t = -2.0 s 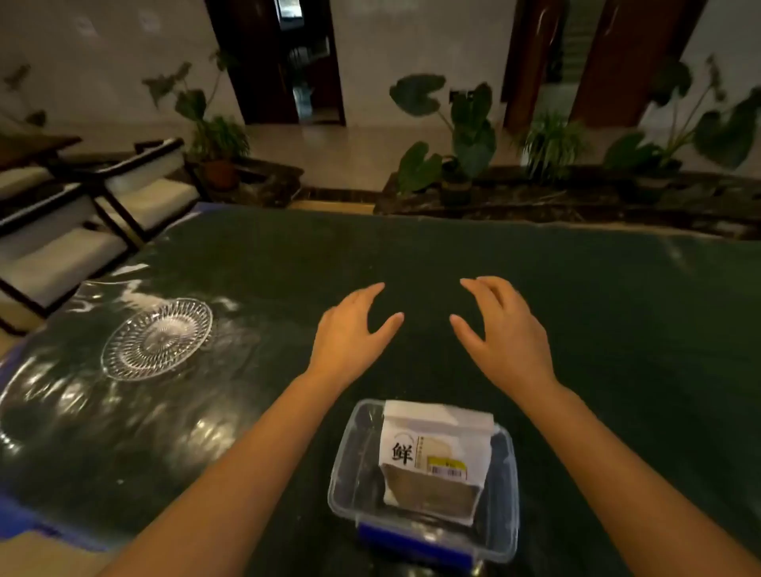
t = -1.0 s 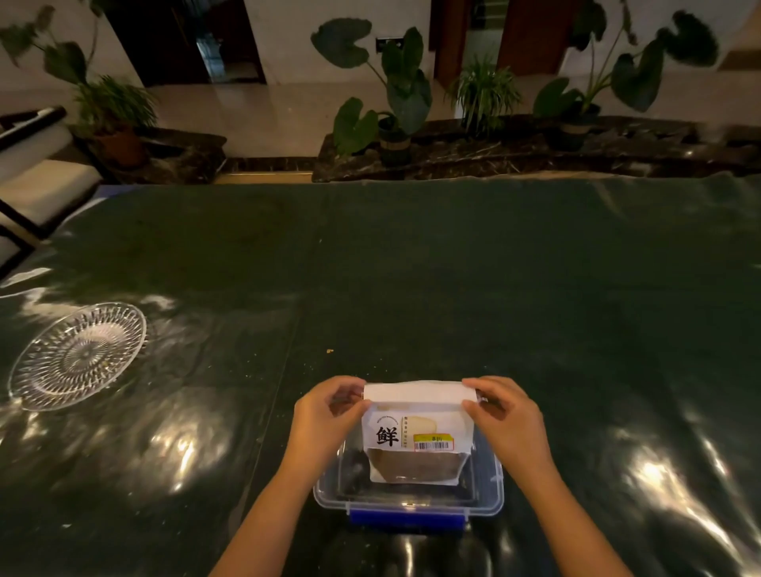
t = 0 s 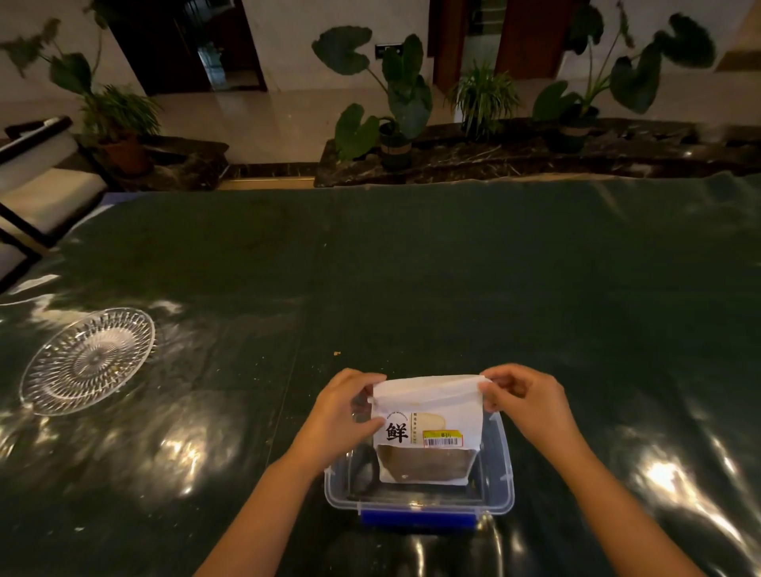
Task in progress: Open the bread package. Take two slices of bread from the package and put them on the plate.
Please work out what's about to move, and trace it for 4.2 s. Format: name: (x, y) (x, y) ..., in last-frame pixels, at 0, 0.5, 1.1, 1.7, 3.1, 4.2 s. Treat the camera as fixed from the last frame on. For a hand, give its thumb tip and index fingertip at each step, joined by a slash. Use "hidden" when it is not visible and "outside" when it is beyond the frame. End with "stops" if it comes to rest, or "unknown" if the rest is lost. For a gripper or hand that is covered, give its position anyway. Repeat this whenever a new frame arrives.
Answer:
left hand: (384, 418)/(388, 379) (385, 379)/(390, 370) (388, 362)/(390, 372) (384, 351)/(390, 375) (414, 417)/(419, 384) (350, 455)/(387, 429)
right hand: (481, 387)/(480, 378) (485, 364)/(485, 380) (480, 348)/(478, 345) (480, 347)/(465, 346) (443, 357)/(440, 363) (456, 441)/(440, 385)

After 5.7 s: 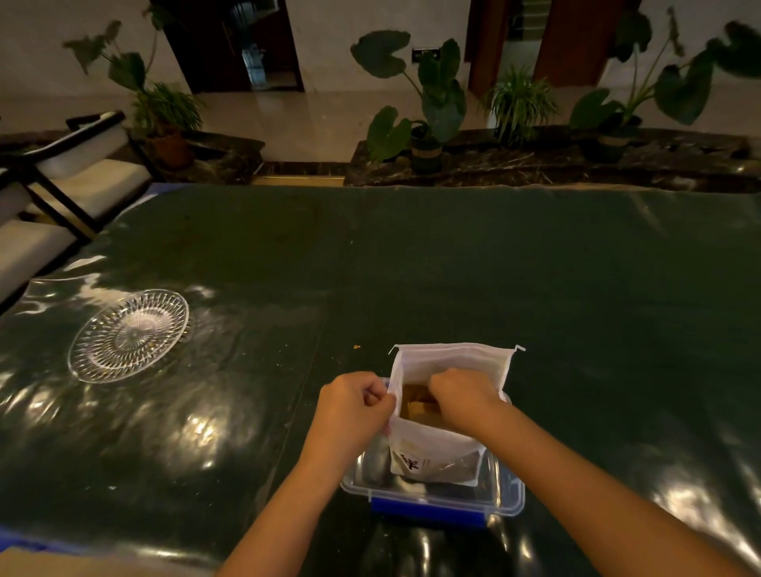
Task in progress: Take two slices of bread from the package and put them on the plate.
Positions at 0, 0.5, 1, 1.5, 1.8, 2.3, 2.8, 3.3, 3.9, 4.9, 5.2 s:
square bread slice: hidden hidden (444, 369) (450, 321) (356, 297) (83, 353) (52, 328) (92, 319) (152, 298) (159, 292) (159, 292)
square bread slice: hidden hidden (449, 388) (457, 332) (360, 308) (57, 366) (31, 333) (83, 319) (146, 299) (136, 318) (143, 324)
left hand: (393, 398)/(392, 406) (406, 409)/(408, 417) (433, 395)/(401, 314) (428, 336)/(438, 306) (335, 317)/(332, 286) (47, 369)/(52, 343) (12, 334)/(21, 321) (63, 319)/(72, 308) (130, 291)/(139, 286) (120, 315)/(124, 310) (125, 313)/(130, 307)
right hand: (423, 409)/(434, 395) (438, 419)/(442, 415) (462, 370)/(453, 365) (461, 299)/(442, 280) (379, 289)/(385, 216) (103, 351)/(111, 312) (69, 324)/(67, 302) (104, 316)/(109, 300) (159, 298)/(171, 288) (154, 312)/(153, 308) (161, 317)/(166, 314)

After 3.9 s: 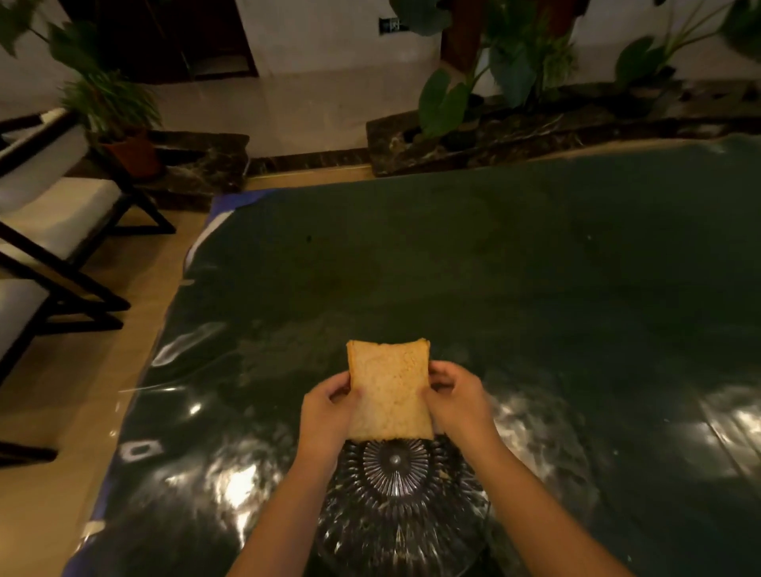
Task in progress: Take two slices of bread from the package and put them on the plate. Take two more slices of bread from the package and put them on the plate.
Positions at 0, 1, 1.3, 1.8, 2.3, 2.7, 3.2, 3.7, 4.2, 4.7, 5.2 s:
square bread slice: (390, 393) (399, 434) (401, 438) (396, 429) (408, 428) stops
left hand: (361, 385)/(359, 370) (364, 434)/(368, 424) (364, 425)/(359, 411) (358, 418)/(354, 406) (544, 444)/(522, 386) unknown
right hand: (420, 386)/(421, 363) (428, 416)/(430, 408) (432, 420)/(428, 409) (431, 412)/(431, 397) (608, 443)/(606, 396) unknown

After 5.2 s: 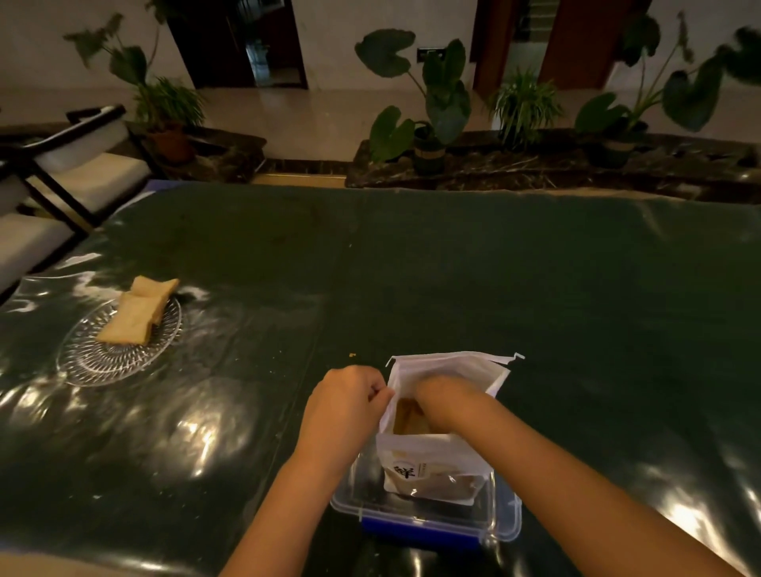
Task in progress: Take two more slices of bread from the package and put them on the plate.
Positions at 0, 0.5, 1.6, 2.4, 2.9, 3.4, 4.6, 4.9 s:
white paper bread bag: (435, 440) (437, 443) (459, 446) hidden hidden hidden hidden hidden
square bread slice: hidden hidden (403, 304) outside (3, 363) (83, 326) (109, 329) (112, 319)
notched bread slice: hidden hidden (425, 330) outside outside (80, 337) (109, 339) (97, 339)
left hand: (395, 386)/(393, 404) (398, 388)/(398, 405) (380, 329)/(371, 299) outside outside (62, 332)/(66, 318) (93, 330)/(94, 320) (84, 330)/(80, 322)
right hand: (410, 420)/(415, 403) (417, 420)/(427, 415) (451, 309)/(447, 291) (10, 412)/(0, 392) (18, 351)/(13, 334) (93, 326)/(85, 320) (127, 327)/(133, 325) (112, 326)/(115, 322)

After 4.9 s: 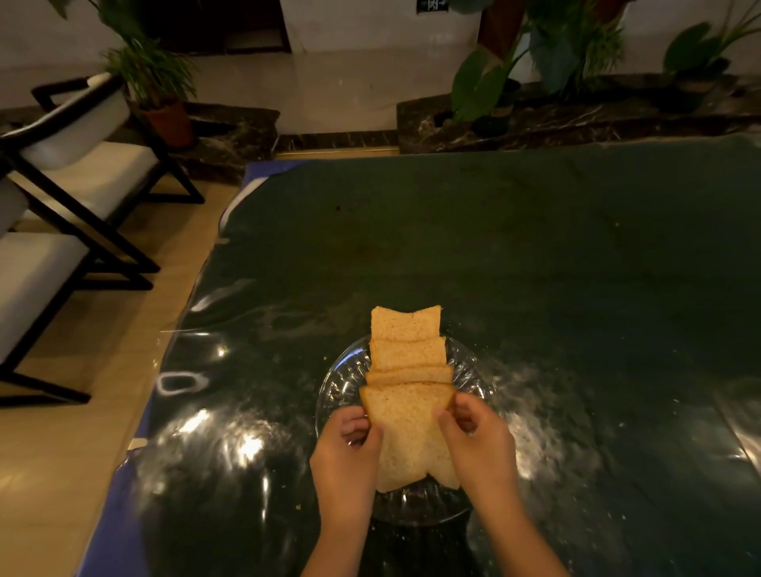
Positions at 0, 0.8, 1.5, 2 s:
notched bread slice: (411, 435) (414, 467) (421, 465) (422, 465)
left hand: (381, 423)/(371, 410) (373, 425)/(357, 397) (388, 402)/(367, 371) (368, 393)/(340, 351)
right hand: (436, 410)/(435, 400) (445, 427)/(463, 394) (443, 408)/(449, 362) (431, 381)/(432, 340)

